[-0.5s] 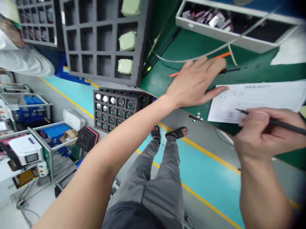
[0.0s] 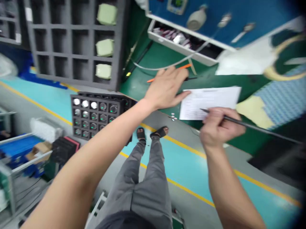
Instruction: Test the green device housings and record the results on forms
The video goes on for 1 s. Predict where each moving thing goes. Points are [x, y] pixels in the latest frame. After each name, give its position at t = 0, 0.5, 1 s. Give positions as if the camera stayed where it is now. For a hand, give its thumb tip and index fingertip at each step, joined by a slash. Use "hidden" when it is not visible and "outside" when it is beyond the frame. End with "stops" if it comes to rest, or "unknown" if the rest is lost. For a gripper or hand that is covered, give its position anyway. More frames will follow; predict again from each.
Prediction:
long black pen: [246, 125] [239, 120] [242, 120]
right hand: [214, 112]/[208, 112] [209, 107]/[204, 108] [211, 107]/[204, 108]

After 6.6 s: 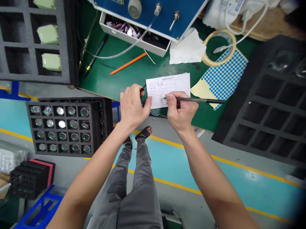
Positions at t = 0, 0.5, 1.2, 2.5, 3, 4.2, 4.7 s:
long black pen: [194, 100] [194, 100] [194, 100] [194, 101] [199, 100] [204, 99] [219, 106]
black pen cap: [142, 89] [143, 91] [143, 90] [152, 68] [151, 68] stops
left hand: [151, 96]/[144, 96] [152, 99]/[144, 96] [153, 98]/[144, 96] [159, 80]/[150, 76] stops
right hand: [170, 96]/[166, 99] [170, 95]/[166, 99] [170, 96]/[166, 99] [171, 96]/[167, 100] [174, 94]/[169, 99] [180, 93]/[173, 97] [202, 92]/[193, 90]

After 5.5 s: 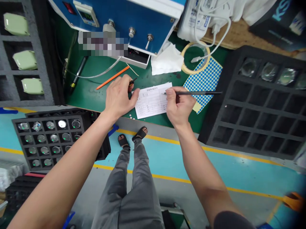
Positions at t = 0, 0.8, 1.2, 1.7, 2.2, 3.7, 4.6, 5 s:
long black pen: [193, 93] [195, 93] [195, 93] [196, 94] [197, 96] stops
right hand: [170, 90]/[166, 94] [173, 89]/[168, 93] [173, 89]/[168, 93] [174, 89]/[168, 95] [176, 92]/[170, 94] [175, 90]/[169, 93] [178, 88]/[172, 92] [178, 89]/[171, 93]

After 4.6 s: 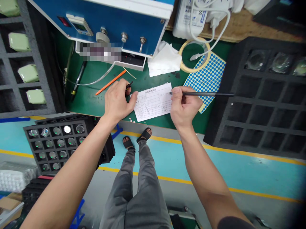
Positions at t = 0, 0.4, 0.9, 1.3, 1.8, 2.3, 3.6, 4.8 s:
long black pen: [201, 94] [200, 95] [202, 95] [202, 94] [205, 96] [196, 99] [199, 98] [204, 99]
right hand: [177, 89]/[172, 93] [178, 89]/[171, 94] [178, 90]/[172, 94] [179, 88]/[173, 94] [181, 90]/[174, 94] [171, 95]/[167, 99] [175, 95]/[169, 99] [180, 94]/[173, 98]

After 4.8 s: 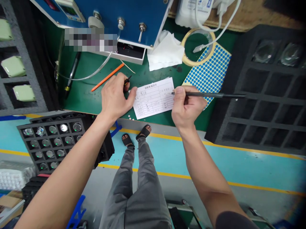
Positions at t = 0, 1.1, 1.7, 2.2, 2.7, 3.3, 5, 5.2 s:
long black pen: [207, 95] [206, 94] [209, 94] [211, 95] [229, 106] [203, 103] hidden [194, 93]
black pen cap: [127, 80] [126, 79] [127, 80] [127, 80] [129, 79] [128, 80] [131, 82] [136, 88]
left hand: [139, 88]/[129, 88] [139, 88]/[128, 88] [138, 88]/[129, 88] [139, 88]/[129, 89] [139, 88]/[129, 88] [139, 89]/[129, 88] [132, 87]/[130, 90] [139, 94]/[136, 90]
right hand: [182, 89]/[174, 93] [181, 88]/[173, 93] [183, 88]/[175, 93] [186, 88]/[177, 92] [196, 93]/[187, 91] [177, 99]/[172, 102] unknown

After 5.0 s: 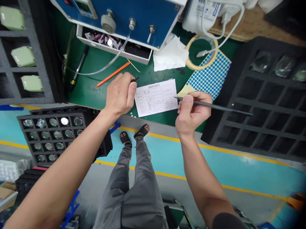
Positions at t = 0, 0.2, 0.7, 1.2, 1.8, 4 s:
long black pen: hidden [196, 94] [166, 83] [184, 79] [179, 73] [179, 73]
black pen cap: [134, 80] [139, 86] [145, 90] [160, 84] [165, 70] [165, 70]
blue dot sticker sheet: [208, 78] [208, 78] [208, 78] [208, 78] [208, 78] outside
left hand: [137, 84]/[134, 88] [143, 92]/[139, 88] [144, 94]/[142, 91] [145, 97]/[141, 85] [141, 94]/[141, 84] [144, 108]/[147, 92]

